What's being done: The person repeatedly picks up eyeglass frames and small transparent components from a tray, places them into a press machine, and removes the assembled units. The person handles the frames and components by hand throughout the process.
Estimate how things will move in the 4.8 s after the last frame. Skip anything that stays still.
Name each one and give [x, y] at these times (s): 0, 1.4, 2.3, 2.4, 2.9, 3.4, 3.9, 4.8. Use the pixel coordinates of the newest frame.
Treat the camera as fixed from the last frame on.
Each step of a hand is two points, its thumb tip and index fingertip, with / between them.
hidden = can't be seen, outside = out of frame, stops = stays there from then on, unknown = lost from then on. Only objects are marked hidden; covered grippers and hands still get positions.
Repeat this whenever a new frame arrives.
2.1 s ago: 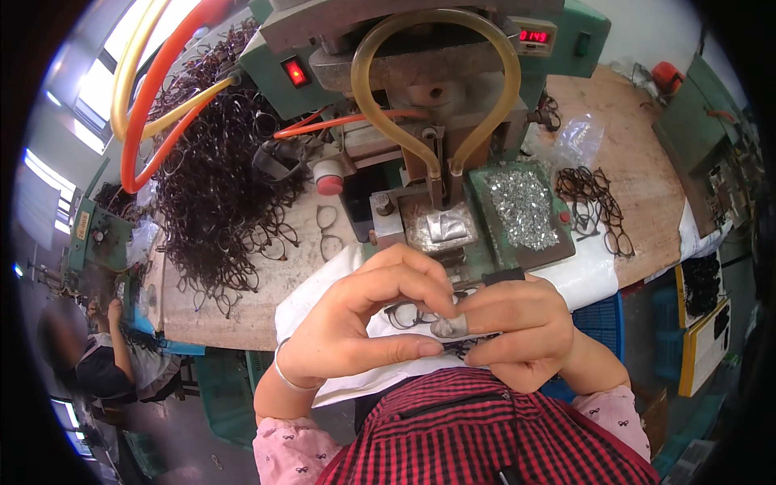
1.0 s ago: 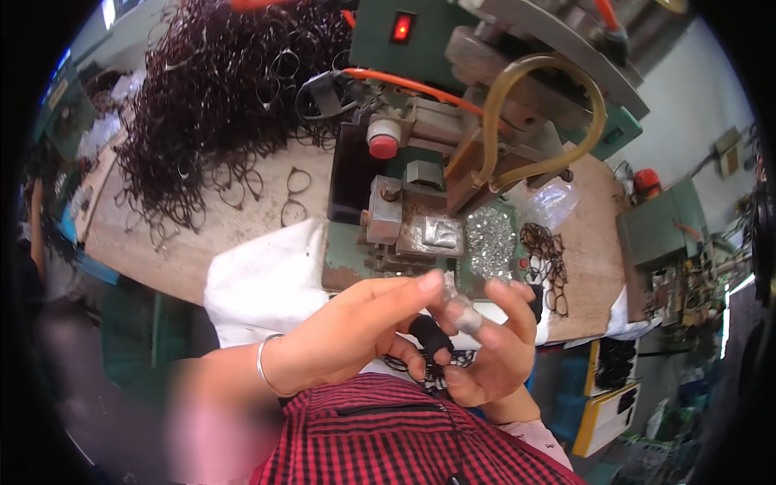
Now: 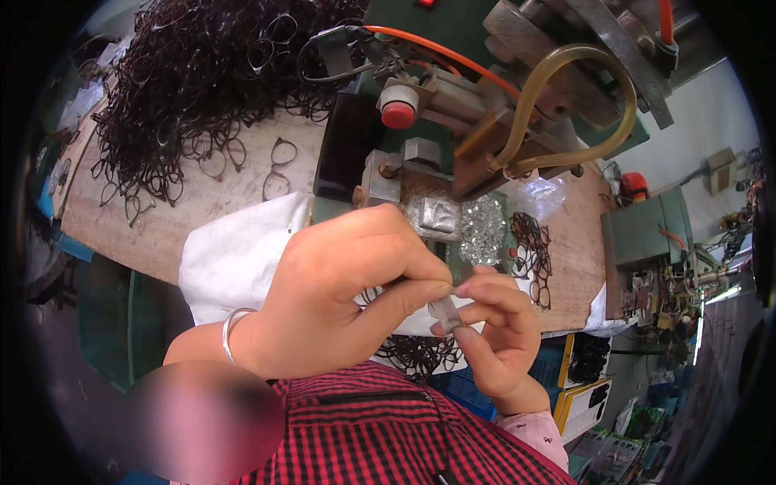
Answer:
grey finger tape strip: [444, 312] [530, 284] [505, 275] [501, 283] [488, 314] [501, 308] [545, 296] [541, 301]
left hand: [426, 285]/[432, 278] [522, 232]/[524, 232] [496, 234]/[495, 227] [495, 236]/[495, 231] [494, 271]/[484, 274] [505, 268]/[496, 274] [559, 258]/[545, 262] [569, 264]/[548, 267]
right hand: [454, 333]/[465, 292] [508, 341]/[501, 320] [497, 309]/[495, 289] [500, 313]/[492, 294] [499, 344]/[483, 331] [510, 331]/[511, 323] [553, 330]/[538, 286] [524, 331]/[521, 324]

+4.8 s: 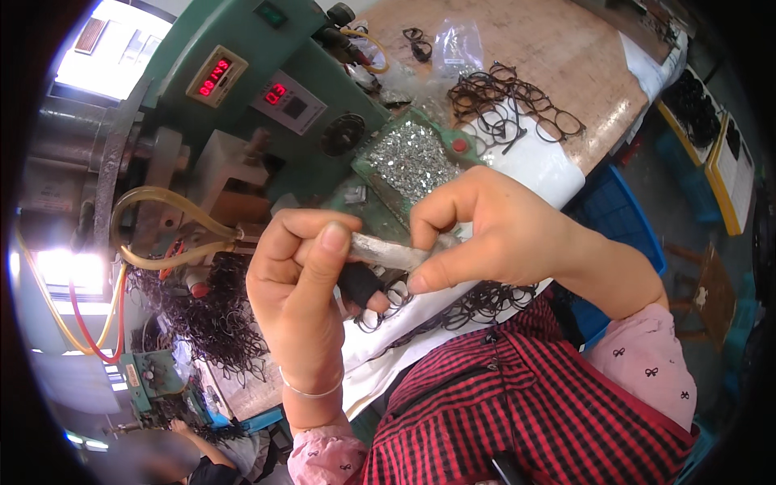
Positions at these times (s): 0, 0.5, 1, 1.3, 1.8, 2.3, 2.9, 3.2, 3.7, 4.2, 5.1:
grey finger tape strip: [388, 253] [407, 208] [369, 89] [320, 20] hidden hidden hidden hidden hidden hidden hidden
dark eyeglass frame: [283, 278] [283, 278] [283, 278] [283, 278] [283, 278] [283, 278] [277, 274] [287, 304] [341, 292] stops
left hand: [332, 218]/[344, 230] [341, 187]/[379, 189] [371, 144]/[290, 103] [355, 212]/[280, 166] [338, 244]/[286, 204] [253, 348]/[225, 336] [280, 268]/[276, 271] [323, 324]/[314, 338] [360, 282]/[352, 290] [248, 350]/[242, 350] [290, 331]/[285, 321]
right hand: [420, 286]/[427, 272] [438, 193]/[408, 154] [381, 86]/[374, 84] [309, 3]/[306, 14] [288, 15]/[295, 22] [450, 25]/[441, 14] [433, 167]/[432, 162] [440, 162]/[438, 155] [418, 166]/[416, 160] [428, 159]/[425, 149] [318, 230]/[313, 189]

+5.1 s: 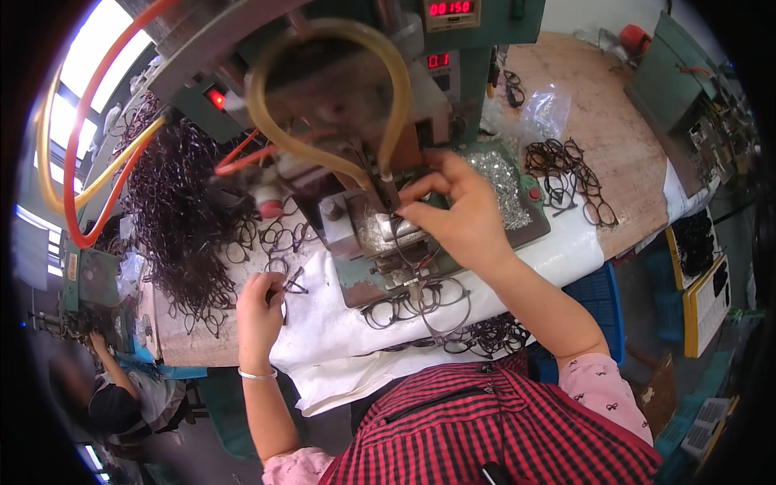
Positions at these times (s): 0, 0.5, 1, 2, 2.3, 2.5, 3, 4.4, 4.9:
dark eyeglass frame: [430, 284] [255, 289] [451, 305] [449, 299] [449, 298] [451, 299] [295, 376] [642, 295] [659, 238]
dark eyeglass frame: [285, 283] [273, 272] [421, 251] [425, 244] [425, 241] [425, 242] [258, 324] [627, 269] [583, 173]
left hand: [279, 299]/[279, 286] [249, 320]/[249, 317] [435, 291]/[421, 297] [431, 284]/[429, 284] [422, 288]/[435, 284] [428, 286]/[428, 285] [267, 256]/[260, 263] [610, 306]/[627, 299] [597, 133]/[583, 131]
right hand: [403, 209]/[412, 168] [511, 228]/[513, 204] [499, 190]/[499, 185] [496, 218]/[496, 216] [496, 213]/[499, 207] [496, 212]/[496, 207] [393, 219]/[407, 186] [675, 305]/[659, 319] [680, 255]/[667, 258]

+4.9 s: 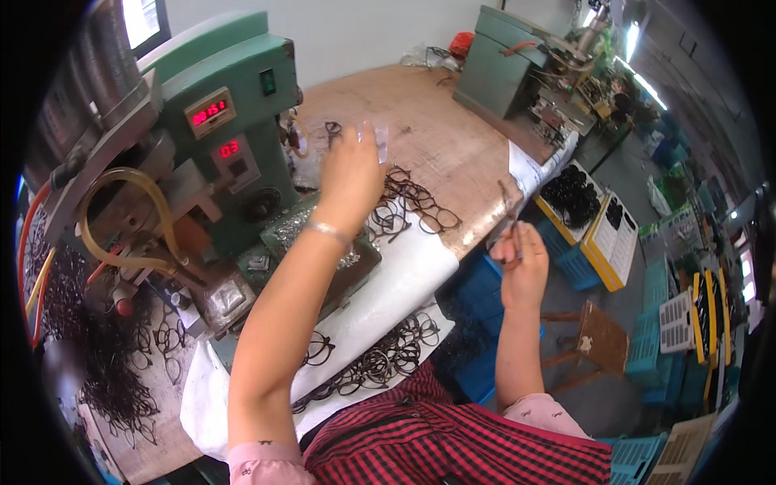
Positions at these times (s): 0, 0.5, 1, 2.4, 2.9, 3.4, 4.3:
dark eyeglass frame: [387, 197] [337, 151] stops
dark eyeglass frame: hidden [277, 379] [268, 340] [299, 345] stops
dark eyeglass frame: hidden hidden hidden [175, 358] [243, 379] [284, 321] [288, 326]
dark eyeglass frame: hidden hidden hidden hidden hidden [157, 329] [178, 331]
left hand: [390, 157]/[379, 160] [286, 374]/[282, 369] [264, 343]/[261, 343] [161, 355]/[169, 350] [191, 351]/[212, 342] [250, 314]/[281, 319] [190, 338]/[182, 339]
right hand: [524, 224]/[510, 233] [349, 319]/[349, 299] [327, 230]/[330, 225] [243, 277]/[245, 235] [289, 277]/[280, 249] [313, 255]/[311, 248] [332, 272]/[326, 267]

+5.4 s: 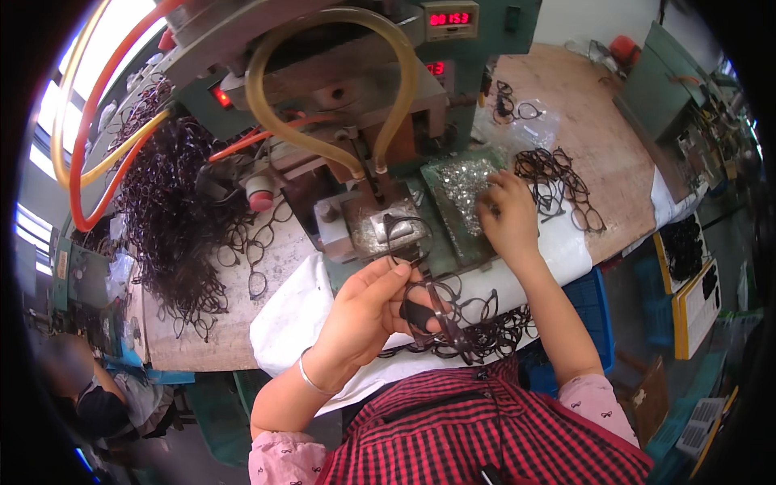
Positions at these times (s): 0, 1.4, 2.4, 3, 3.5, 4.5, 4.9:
dark eyeglass frame: [415, 261] [421, 277] hidden hidden hidden hidden hidden
dark eyeglass frame: [256, 268] [297, 275] [419, 257] [423, 271] [423, 271] hidden hidden
dark eyeglass frame: hidden hidden [256, 270] [254, 271] [258, 275] [411, 251] [420, 248]
left hand: [400, 262]/[416, 275] [301, 281]/[288, 267] [411, 284]/[420, 285] [245, 276]/[255, 262] [255, 292]/[261, 284] [388, 292]/[393, 295] [414, 288]/[416, 291]
right hand: [484, 205]/[485, 193] [406, 210]/[409, 174] [487, 198]/[489, 193] [483, 202]/[483, 193] [505, 220]/[505, 213] [487, 212]/[491, 199] [489, 193]/[489, 185]

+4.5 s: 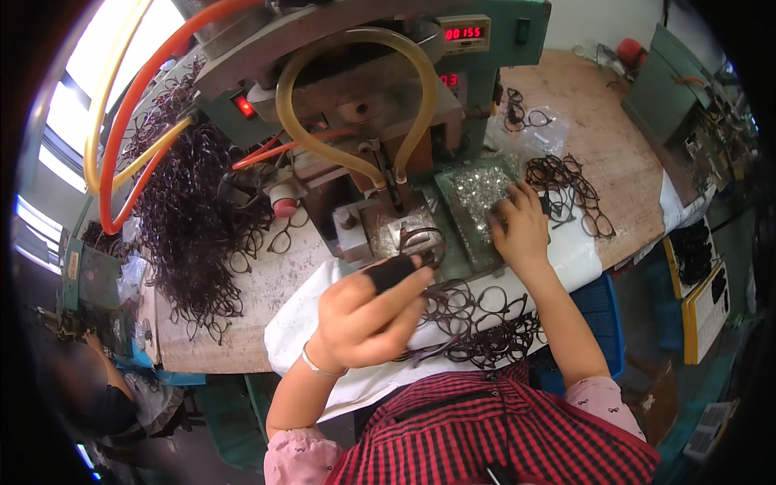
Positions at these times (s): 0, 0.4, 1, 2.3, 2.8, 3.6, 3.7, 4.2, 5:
dark eyeglass frame: [424, 258] [432, 255] [446, 267] hidden hidden hidden hidden hidden hidden
dark eyeglass frame: [289, 230] [289, 230] [289, 223] [228, 188] [222, 194] [432, 261] [431, 261] [436, 285] [436, 285]
left hand: [403, 298]/[408, 301] [428, 294]/[430, 297] [275, 233]/[276, 228] [255, 195]/[256, 180] [263, 198]/[262, 182] [420, 260]/[450, 268] [421, 260]/[449, 269] [229, 215]/[227, 212] [289, 265]/[293, 256]
right hand: [497, 219]/[501, 207] [499, 201]/[499, 193] [498, 213]/[496, 207] [399, 226]/[408, 176] [404, 224]/[415, 186] [492, 206]/[494, 201] [475, 214]/[474, 205] [499, 192]/[495, 185] [426, 212]/[429, 178]

